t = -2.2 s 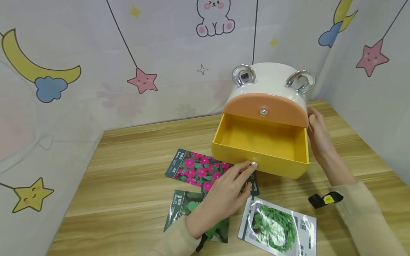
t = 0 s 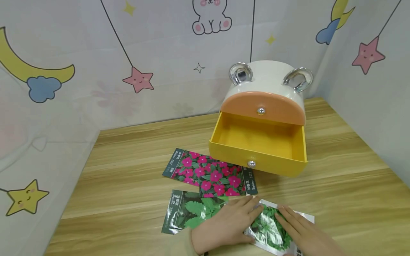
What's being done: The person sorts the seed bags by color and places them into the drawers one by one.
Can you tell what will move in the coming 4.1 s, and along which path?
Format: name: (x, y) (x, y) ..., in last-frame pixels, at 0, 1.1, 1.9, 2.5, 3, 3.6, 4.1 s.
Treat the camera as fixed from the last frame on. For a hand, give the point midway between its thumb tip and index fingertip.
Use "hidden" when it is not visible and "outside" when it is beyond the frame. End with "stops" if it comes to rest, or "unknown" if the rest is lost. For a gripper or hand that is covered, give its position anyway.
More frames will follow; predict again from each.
white seed packet with green clover picture: (274, 228) (274, 228) (276, 222) (275, 218) (275, 213) (278, 211) (279, 209)
left hand: (255, 222) (255, 228) (261, 219) (257, 214) (257, 210) (256, 209) (252, 207)
right hand: (271, 233) (273, 238) (275, 229) (285, 235) (288, 235) (293, 236) (294, 236)

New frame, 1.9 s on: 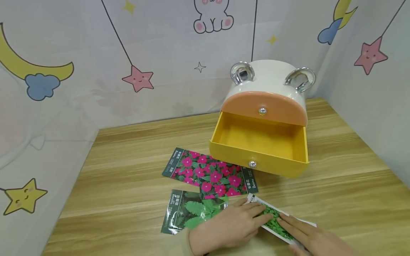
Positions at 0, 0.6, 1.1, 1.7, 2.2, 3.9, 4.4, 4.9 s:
white seed packet with green clover picture: (277, 223) (276, 219) (277, 214) (279, 212) (281, 210) (273, 177) (272, 160) (267, 148)
left hand: (262, 219) (257, 215) (257, 211) (257, 210) (253, 208) (239, 173) (237, 159) (237, 149)
right hand: (276, 230) (285, 236) (289, 236) (293, 238) (295, 238) unknown

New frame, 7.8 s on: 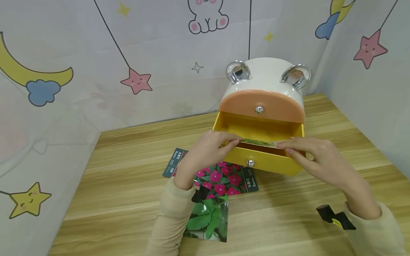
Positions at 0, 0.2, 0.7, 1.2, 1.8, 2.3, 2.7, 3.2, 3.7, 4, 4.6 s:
white seed packet with green clover picture: (259, 143) (258, 143) (258, 136) (258, 132) (259, 136) (257, 138) stops
left hand: (236, 143) (236, 143) (236, 132) (236, 129) (239, 133) (239, 132) (236, 139) (230, 149) (228, 165) (224, 179) (216, 193)
right hand: (277, 149) (277, 150) (279, 140) (278, 137) (275, 140) (276, 138) (276, 142) (272, 146) (264, 159) (254, 169) (238, 185)

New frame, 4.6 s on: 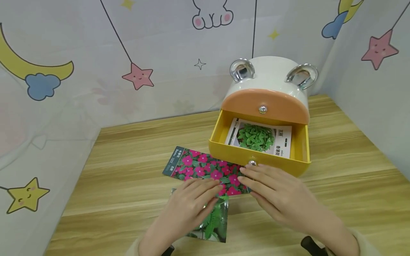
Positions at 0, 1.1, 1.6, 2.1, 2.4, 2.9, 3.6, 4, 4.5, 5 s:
dark green seed packet with fern-like leaves: (210, 223) (210, 223) (210, 223) (199, 217) (198, 217) (198, 216) (198, 216) (198, 217) (198, 212) (198, 211)
left hand: (217, 193) (203, 209) (197, 210) (195, 217) (194, 220) (194, 220) (194, 221) (194, 222) (190, 220) (186, 213)
right hand: (240, 186) (222, 204) (213, 211) (209, 222) (207, 227) (207, 227) (209, 228) (209, 228) (209, 227) (211, 216)

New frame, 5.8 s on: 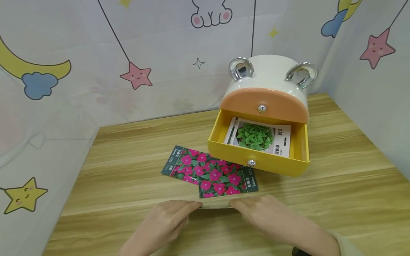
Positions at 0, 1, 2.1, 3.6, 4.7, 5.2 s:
dark green seed packet with fern-like leaves: (213, 207) (226, 204) (235, 194) (255, 170) (262, 145) (261, 140)
left hand: (193, 206) (202, 206) (209, 195) (220, 171) (230, 144) (234, 140)
right hand: (233, 207) (252, 203) (271, 198) (302, 185) (297, 154) (291, 147)

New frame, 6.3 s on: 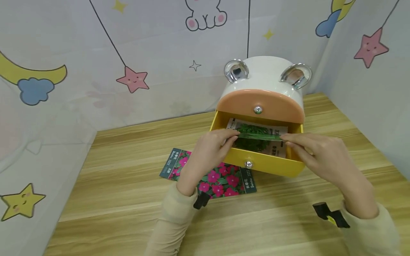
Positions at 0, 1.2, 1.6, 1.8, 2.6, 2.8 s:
left hand: (235, 137) (234, 136) (234, 139) (235, 144) (245, 166) (246, 167)
right hand: (279, 141) (279, 140) (282, 133) (286, 127) (300, 106) (300, 103)

